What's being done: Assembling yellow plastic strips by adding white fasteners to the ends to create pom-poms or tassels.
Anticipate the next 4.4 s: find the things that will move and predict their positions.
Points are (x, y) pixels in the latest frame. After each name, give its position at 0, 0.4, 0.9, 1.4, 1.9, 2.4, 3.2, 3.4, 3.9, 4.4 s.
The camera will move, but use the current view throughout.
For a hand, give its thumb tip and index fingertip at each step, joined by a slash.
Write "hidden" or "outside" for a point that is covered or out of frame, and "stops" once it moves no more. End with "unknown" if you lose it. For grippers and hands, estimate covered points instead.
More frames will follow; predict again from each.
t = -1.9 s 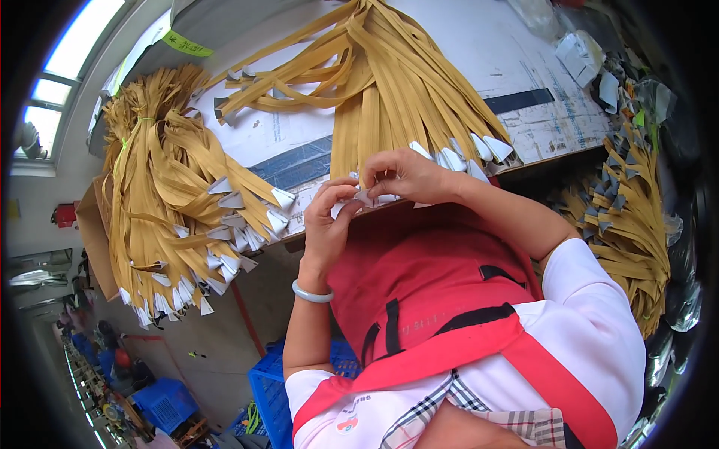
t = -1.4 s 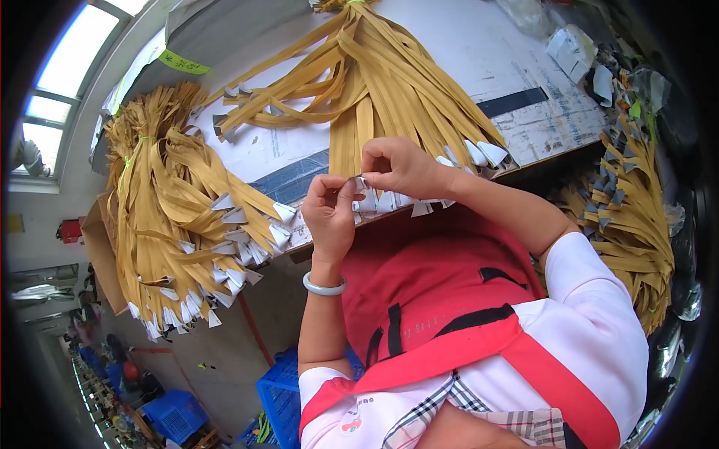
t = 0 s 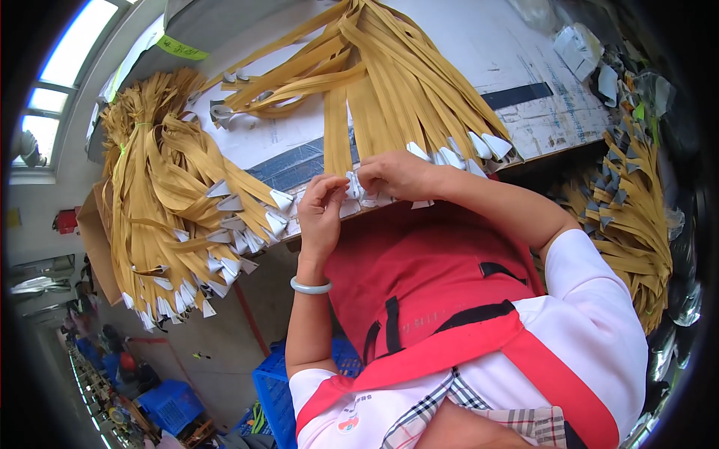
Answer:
yellow strip with white-grey tip: (361, 112) (362, 108) (355, 101) (362, 99) (359, 94) (353, 104) (302, 79) (302, 79) hidden hidden
yellow strip with white-grey tip: hidden hidden hidden hidden hidden hidden (338, 115) (338, 116) (330, 101) (339, 101)
left hand: (343, 188)/(343, 181) (348, 189)/(351, 182) (362, 184)/(360, 178) (355, 176)/(350, 168) (347, 175)/(334, 161) (357, 176)/(354, 174) (314, 187)/(313, 179) (328, 197)/(328, 185) (334, 175)/(327, 168) (343, 179)/(331, 163)
right hand: (375, 194)/(372, 190) (378, 191)/(372, 185) (364, 171)/(365, 167) (369, 183)/(370, 176) (351, 157)/(354, 153) (361, 161)/(366, 163) (342, 190)/(334, 186) (351, 192)/(348, 186) (339, 175)/(340, 169) (348, 173)/(347, 170)

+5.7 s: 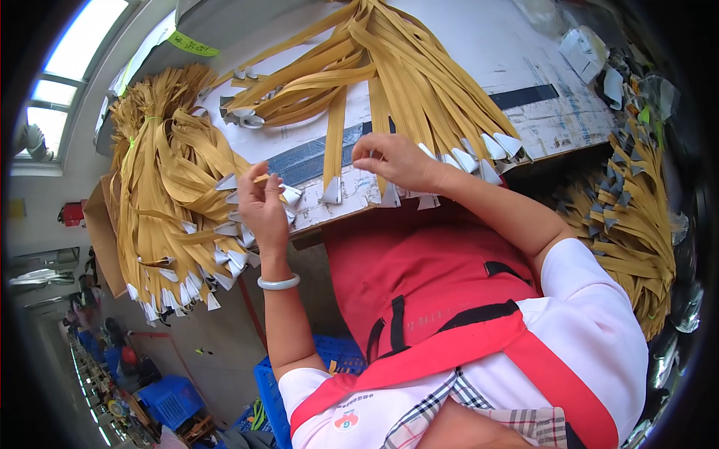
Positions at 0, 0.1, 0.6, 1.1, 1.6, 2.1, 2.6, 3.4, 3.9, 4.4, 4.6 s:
yellow strip with white-grey tip: (336, 119) (331, 122) (332, 118) (341, 106) (356, 104) (349, 108) (310, 92) hidden hidden hidden hidden
yellow strip with white-grey tip: (379, 114) (379, 114) (379, 114) (379, 114) (379, 114) (379, 114) (379, 114) (373, 104) (370, 105) (374, 106) (365, 108)
left hand: (270, 176)/(266, 169) (292, 184)/(289, 176) (317, 200)/(317, 190) (338, 183)/(329, 171) (332, 172)/(329, 170) (335, 173)/(330, 165) (253, 191)/(247, 184) (368, 192)/(364, 185) (355, 183)/(346, 173) (357, 179)/(352, 171) (358, 185)/(352, 184)
right hand: (352, 161)/(352, 154) (337, 194)/(329, 186) (334, 200)/(328, 191) (340, 176)/(343, 174) (342, 172)/(348, 165) (344, 165)/(348, 163) (378, 167)/(384, 161) (379, 197)/(380, 185) (362, 177)/(365, 173) (361, 169)/(364, 168) (365, 169)/(369, 173)

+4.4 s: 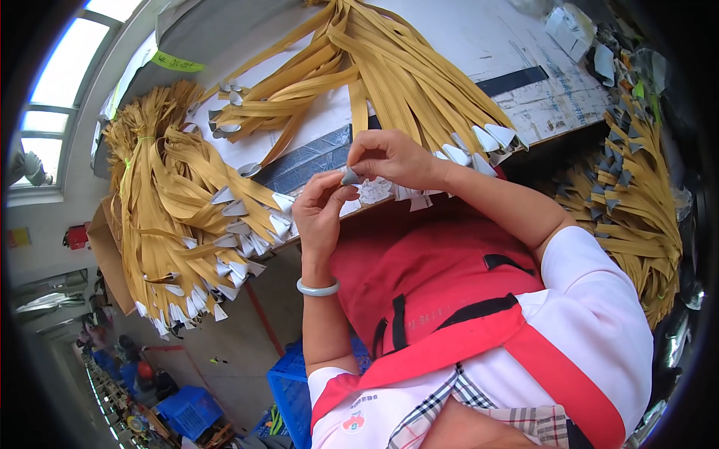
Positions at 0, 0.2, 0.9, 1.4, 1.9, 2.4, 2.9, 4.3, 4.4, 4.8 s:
yellow strip with white-grey tip: (358, 107) (351, 109) (303, 92) hidden hidden hidden hidden hidden hidden hidden
yellow strip with white-grey tip: hidden hidden (380, 105) (378, 95) (379, 93) (379, 95) (368, 83) (370, 87) (369, 88) (344, 97)
left hand: (349, 180)/(344, 173) (351, 185)/(346, 185) (371, 180)/(373, 165) (398, 174)/(405, 164) (398, 175)/(404, 167) (394, 177)/(398, 170) (366, 161)/(364, 157) (367, 165)/(364, 157) (368, 172)/(369, 163) (323, 167)/(319, 172)
right hand: (352, 170)/(355, 169) (356, 170)/(361, 173) (414, 169)/(416, 163) (422, 159)/(423, 153) (413, 154)/(412, 150) (408, 160)/(407, 156) (379, 165)/(383, 154) (385, 152)/(385, 149) (382, 158)/(381, 156) (369, 145)/(379, 152)

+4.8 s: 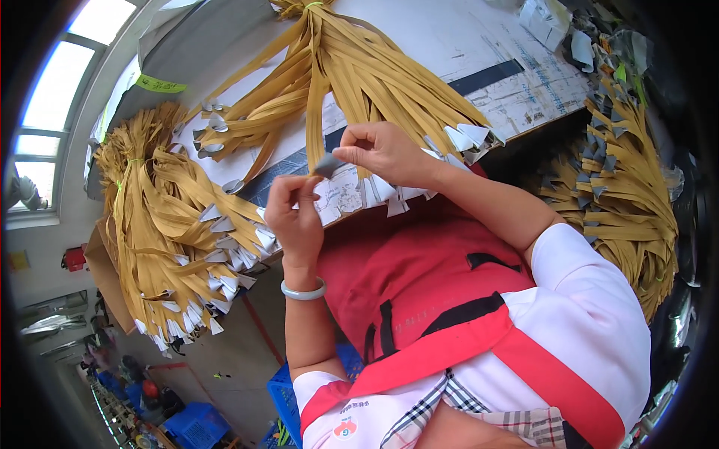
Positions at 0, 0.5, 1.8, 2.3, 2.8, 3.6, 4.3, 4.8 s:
yellow strip with white-grey tip: (315, 110) (272, 105) hidden hidden hidden hidden hidden hidden
yellow strip with white-grey tip: hidden (342, 114) (340, 96) (341, 91) (334, 112) (275, 116) hidden hidden
yellow strip with white-grey tip: hidden hidden hidden hidden hidden (337, 118) (332, 101) (337, 103)
left hand: (299, 181)/(296, 185) (370, 190)/(372, 168) (348, 178)/(344, 168) (340, 165)/(334, 156) (339, 180)/(337, 179) (357, 211)/(358, 202) (342, 189)/(337, 179) (333, 184)/(329, 176)
right hand: (341, 155)/(352, 161) (385, 185)/(388, 178) (356, 173)/(359, 167) (348, 151)/(350, 148) (349, 169)/(355, 173) (369, 184)/(372, 180) (353, 190)/(354, 184) (349, 175)/(347, 171)

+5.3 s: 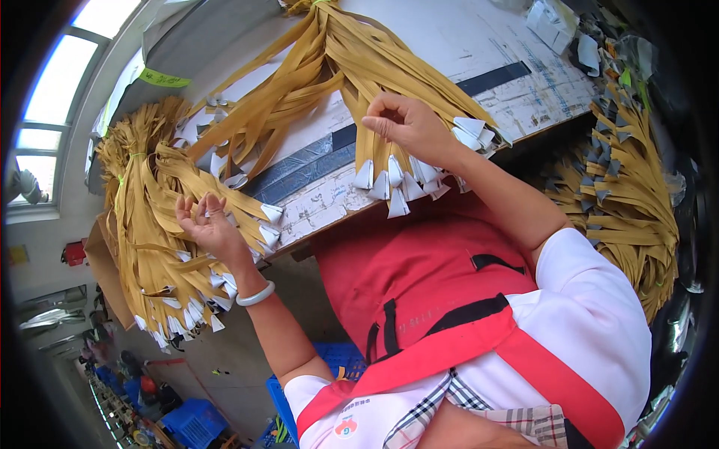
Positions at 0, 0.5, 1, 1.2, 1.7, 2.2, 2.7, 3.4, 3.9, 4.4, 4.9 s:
yellow strip with white-grey tip: (362, 118) (355, 105) (352, 92) (356, 94) (352, 95) (356, 97) (359, 100) (284, 101) hidden hidden hidden
left hand: (216, 195)/(204, 193) (350, 188)/(348, 180) (352, 167)/(348, 161) (356, 167)/(352, 163) (332, 159)/(331, 159) (350, 162)/(338, 158) (352, 173)/(349, 166) (359, 198)/(356, 189) (349, 187)/(346, 178) (351, 188)/(343, 182) (341, 185)/(331, 169)
right hand: (361, 133)/(366, 133) (366, 184)/(368, 172) (362, 169)/(362, 159) (366, 169)/(367, 162) (340, 158)/(345, 149) (349, 162)/(355, 155) (359, 153)/(366, 159) (374, 185)/(374, 180) (362, 187)/(363, 182) (358, 186)/(366, 182) (351, 173)/(351, 168)

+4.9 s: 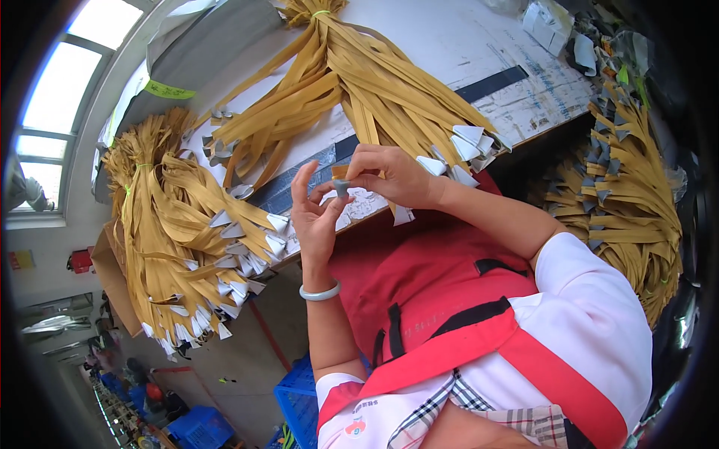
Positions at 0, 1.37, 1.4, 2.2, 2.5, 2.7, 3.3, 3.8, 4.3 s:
yellow strip with white-grey tip: (357, 112) (289, 115) (289, 115) hidden hidden hidden hidden hidden hidden
yellow strip with white-grey tip: hidden (359, 128) (359, 129) (349, 116) (343, 115) (342, 115) (340, 119) (322, 136) (322, 136)
left hand: (343, 194)/(333, 180) (384, 193)/(373, 182) (385, 193)/(372, 181) (361, 190)/(349, 174) (352, 188)/(343, 176) (348, 185)/(341, 176) (341, 186)/(337, 185) (269, 199)/(269, 198) (366, 219)/(358, 204)
right hand: (352, 182)/(352, 178) (307, 272)/(292, 261) (313, 270)/(302, 261) (362, 178)/(367, 176) (357, 182)/(357, 179) (354, 181)/(359, 177) (351, 171)/(352, 171) (366, 198)/(368, 190) (365, 207)/(371, 204)

